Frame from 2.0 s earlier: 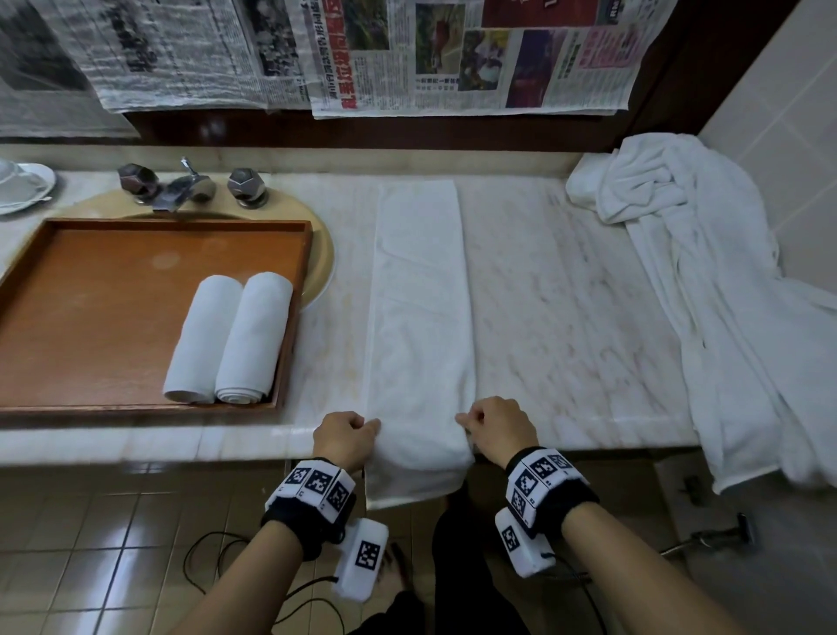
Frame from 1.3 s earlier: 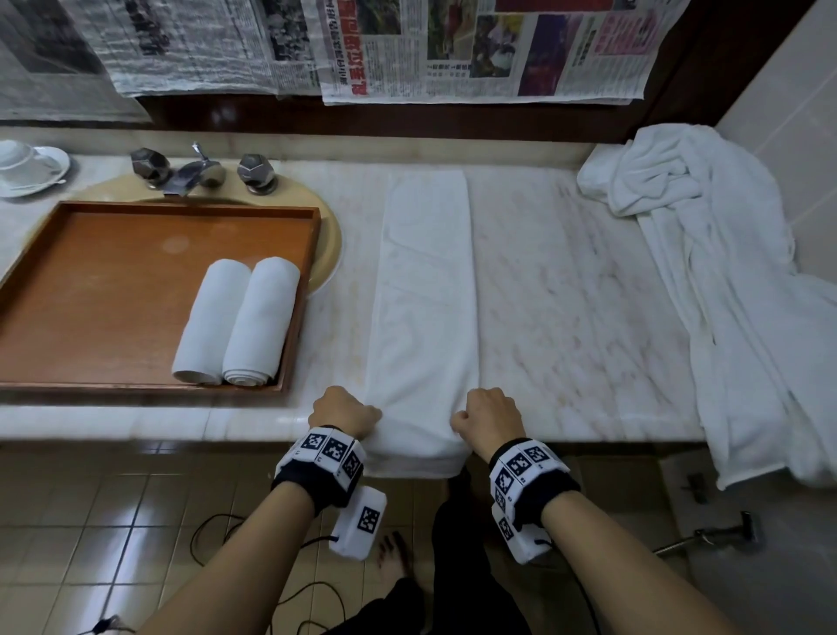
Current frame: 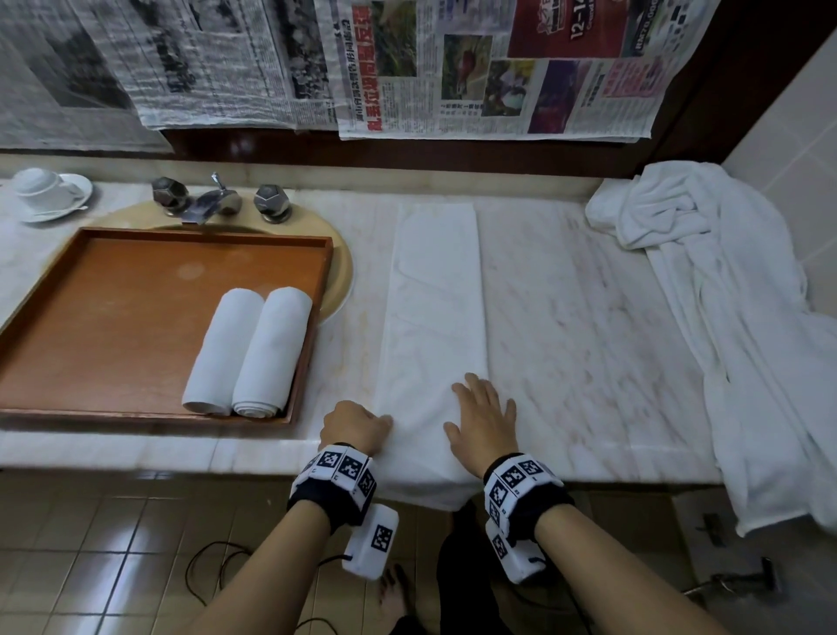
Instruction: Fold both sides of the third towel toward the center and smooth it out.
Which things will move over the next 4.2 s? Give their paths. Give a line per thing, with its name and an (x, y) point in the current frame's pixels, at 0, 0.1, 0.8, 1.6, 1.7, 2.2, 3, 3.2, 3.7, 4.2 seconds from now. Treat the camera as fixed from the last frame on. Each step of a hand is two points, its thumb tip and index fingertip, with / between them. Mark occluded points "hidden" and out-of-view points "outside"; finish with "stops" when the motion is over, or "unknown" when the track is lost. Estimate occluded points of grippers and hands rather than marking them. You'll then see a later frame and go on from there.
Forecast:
white hand towel: (434, 351) (435, 349) (435, 337) (434, 327) (435, 326) (433, 320) (440, 315) (441, 321) (439, 333) (442, 333)
left hand: (388, 414)/(380, 425) (389, 400)/(384, 410) (393, 341)/(384, 351) (435, 293)/(419, 270) (407, 285)/(375, 274) (423, 261)/(405, 248) (434, 253)/(431, 229) (409, 286)/(401, 262) (408, 323)/(391, 298) (428, 384)/(419, 352)
right hand: (447, 418)/(453, 381) (443, 416)/(449, 377) (441, 354)/(451, 321) (451, 303)/(464, 282) (453, 308)/(466, 281) (459, 309)/(467, 282) (457, 265)/(462, 241) (484, 291)/(497, 269) (476, 335)/(493, 306) (457, 393)/(467, 358)

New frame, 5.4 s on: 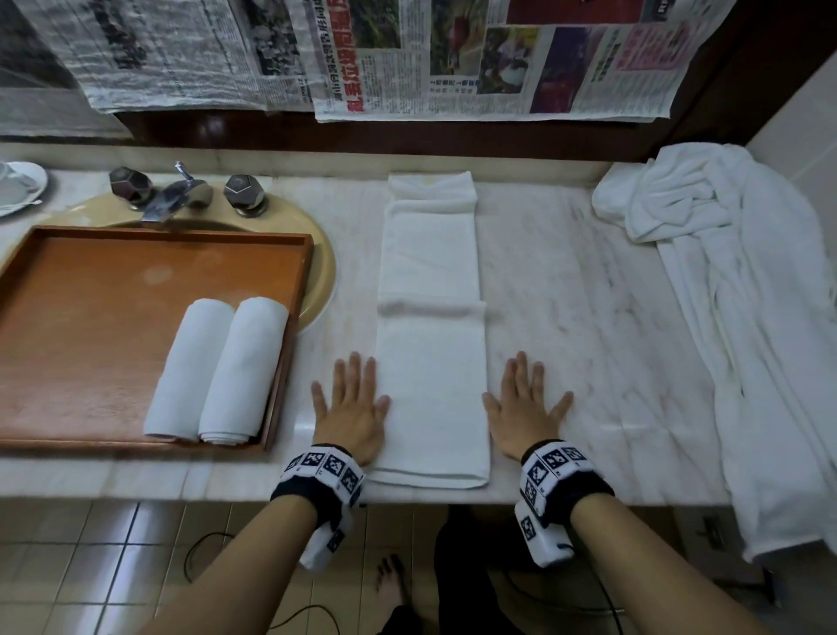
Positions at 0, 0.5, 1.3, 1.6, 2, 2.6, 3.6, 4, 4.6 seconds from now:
white hand towel: (430, 330) (430, 330) (429, 338) (430, 337) (431, 338) (432, 348) (426, 344) (426, 344) (426, 350)
left hand: (385, 396)/(370, 359) (362, 422)/(360, 389) (375, 461)/(375, 459) (355, 458)/(372, 458) (349, 446)/(358, 441) (432, 410)/(420, 375) (396, 337)/(363, 314) (410, 343)/(384, 313) (442, 290)/(434, 269)
right hand: (483, 396)/(505, 362) (477, 426)/(485, 384) (446, 458)/(442, 457) (449, 482)/(439, 482) (441, 483)/(433, 480) (453, 422)/(452, 383) (455, 358)/(464, 320) (455, 344)/(470, 303) (444, 341)/(459, 296)

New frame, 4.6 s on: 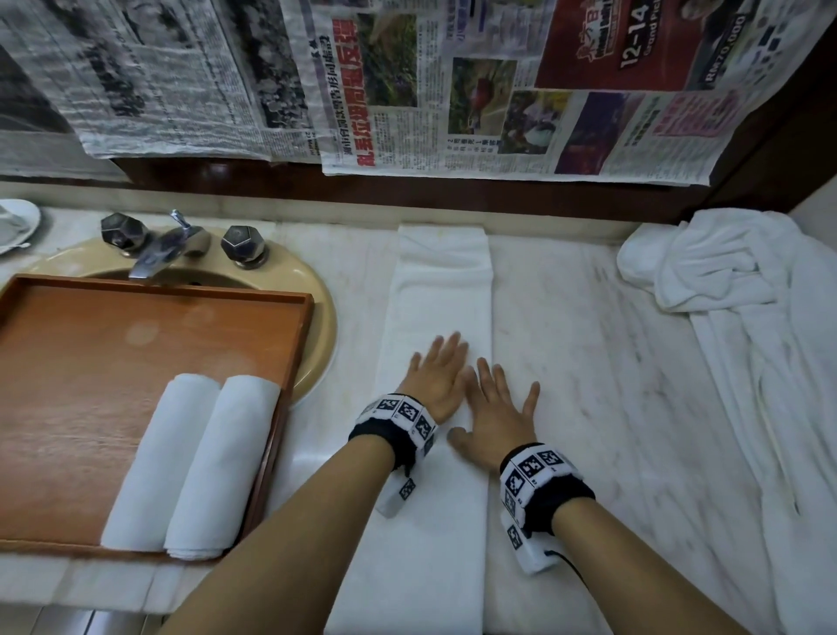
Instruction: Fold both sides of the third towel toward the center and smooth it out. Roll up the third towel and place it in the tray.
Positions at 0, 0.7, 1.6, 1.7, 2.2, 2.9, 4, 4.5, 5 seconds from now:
white hand towel: (432, 426) (434, 403) (430, 413) (431, 411) (430, 424) (435, 418) (436, 425) (437, 418) (436, 417)
left hand: (453, 366)/(445, 338) (434, 360)/(434, 328) (406, 458)/(405, 412) (400, 476)/(404, 430) (387, 542)/(387, 486) (365, 547)/(371, 497) (370, 563)/(372, 552) (374, 543)/(377, 540) (393, 555)/(384, 549)
right hand: (453, 423)/(471, 369) (464, 352)/(478, 321) (447, 477)/(452, 428) (453, 484)/(456, 436) (443, 551)/(455, 489) (470, 545)/(479, 489) (500, 566)/(491, 566) (498, 552)/(493, 552) (482, 590)/(489, 598)

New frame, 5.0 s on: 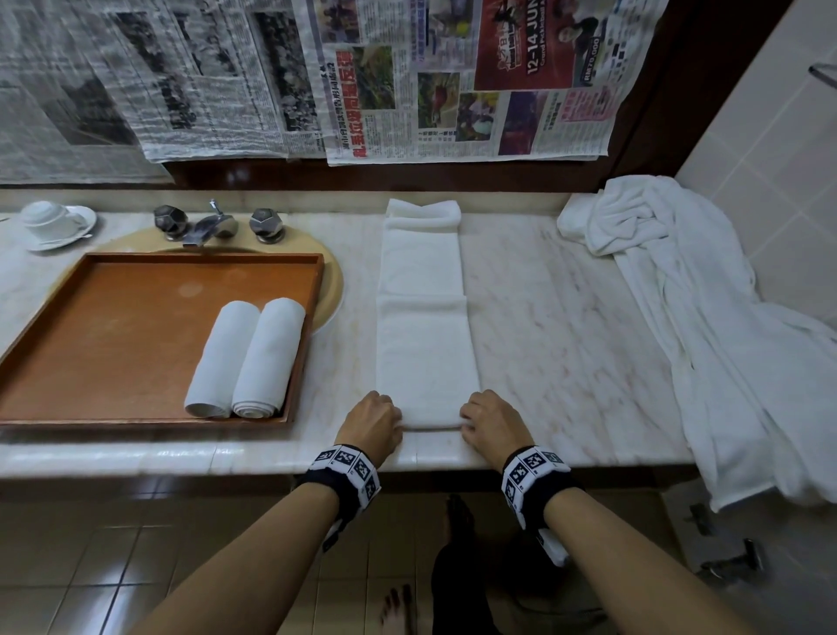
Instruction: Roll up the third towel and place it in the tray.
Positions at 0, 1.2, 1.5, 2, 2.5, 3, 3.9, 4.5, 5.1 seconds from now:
left hand: (399, 421)/(392, 423) (402, 424)/(395, 422) (399, 415)/(393, 408) (397, 402)/(399, 401) (411, 418)/(405, 407) (405, 409)/(408, 397) (403, 411)/(401, 405) (407, 392)/(412, 390) (398, 431)/(404, 423)
right hand: (468, 442)/(473, 441) (451, 431)/(458, 427) (459, 417)/(462, 418) (465, 405)/(464, 409) (459, 465)/(456, 444) (459, 411)/(454, 408) (472, 432)/(452, 413) (456, 418)/(453, 412) (447, 406)/(440, 398)

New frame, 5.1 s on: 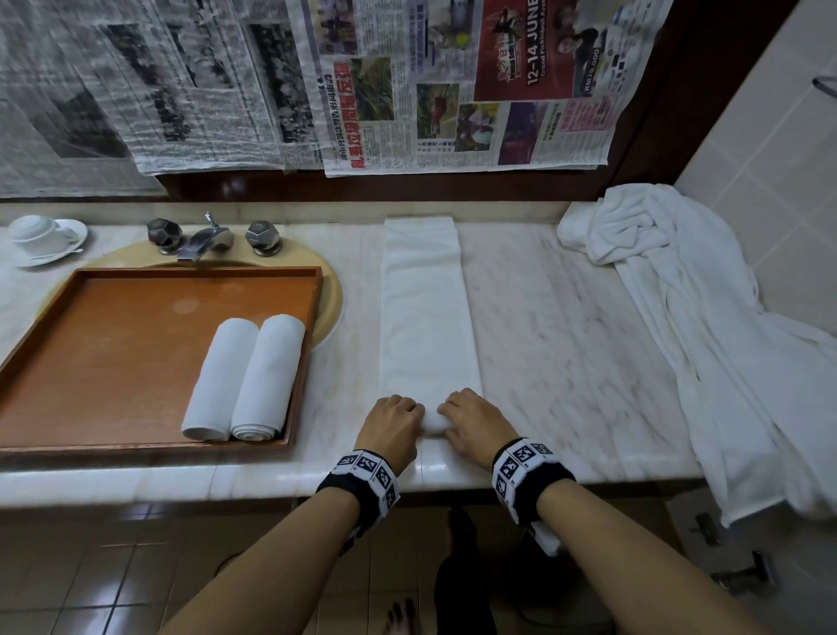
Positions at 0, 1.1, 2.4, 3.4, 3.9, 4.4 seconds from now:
white hand towel: (428, 334) (427, 335) (426, 346) (424, 355) stops
left hand: (402, 450)/(409, 442) (421, 447)/(429, 426) (414, 445)/(429, 420) (424, 453)/(436, 420) (431, 425)/(442, 408) (420, 424)/(434, 398)
right hand: (453, 423)/(445, 414) (450, 429)/(430, 406) (456, 446)/(443, 418) (451, 415)/(440, 402) (456, 410)/(441, 404) (459, 412)/(443, 408)

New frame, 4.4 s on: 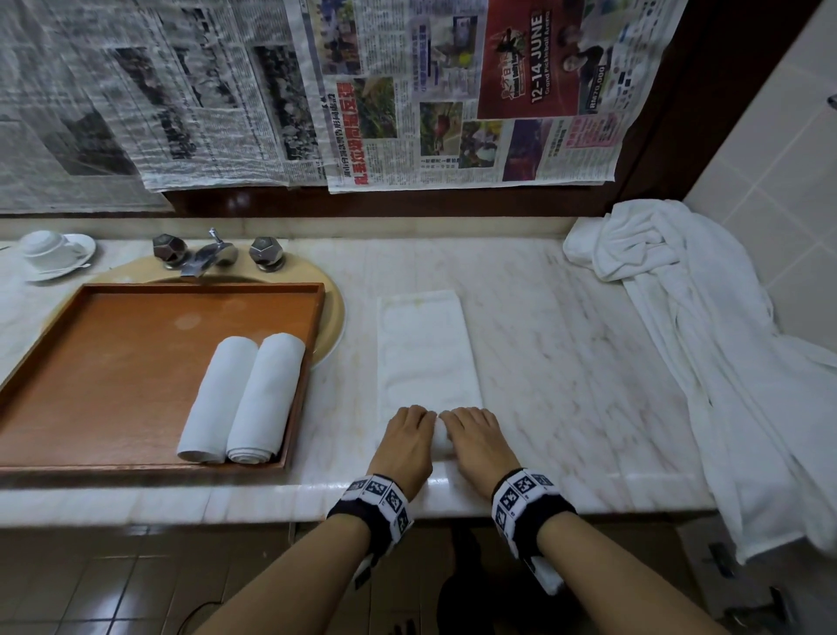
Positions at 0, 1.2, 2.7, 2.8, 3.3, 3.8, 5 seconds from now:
white hand towel: (428, 380) (427, 394) (428, 411) (429, 407) (428, 391) (430, 386) (176, 397)
left hand: (419, 447)/(434, 420) (418, 445)/(431, 421) (411, 441)/(423, 411) (417, 422)/(426, 397) (420, 422)/(414, 364) (444, 406)/(418, 370) (188, 373)/(167, 413)
right hand: (459, 437)/(443, 430) (445, 422)/(436, 413) (454, 426)/(446, 402) (462, 457)/(447, 415) (452, 412)/(433, 365) (440, 410)/(436, 369) (242, 397)/(300, 371)

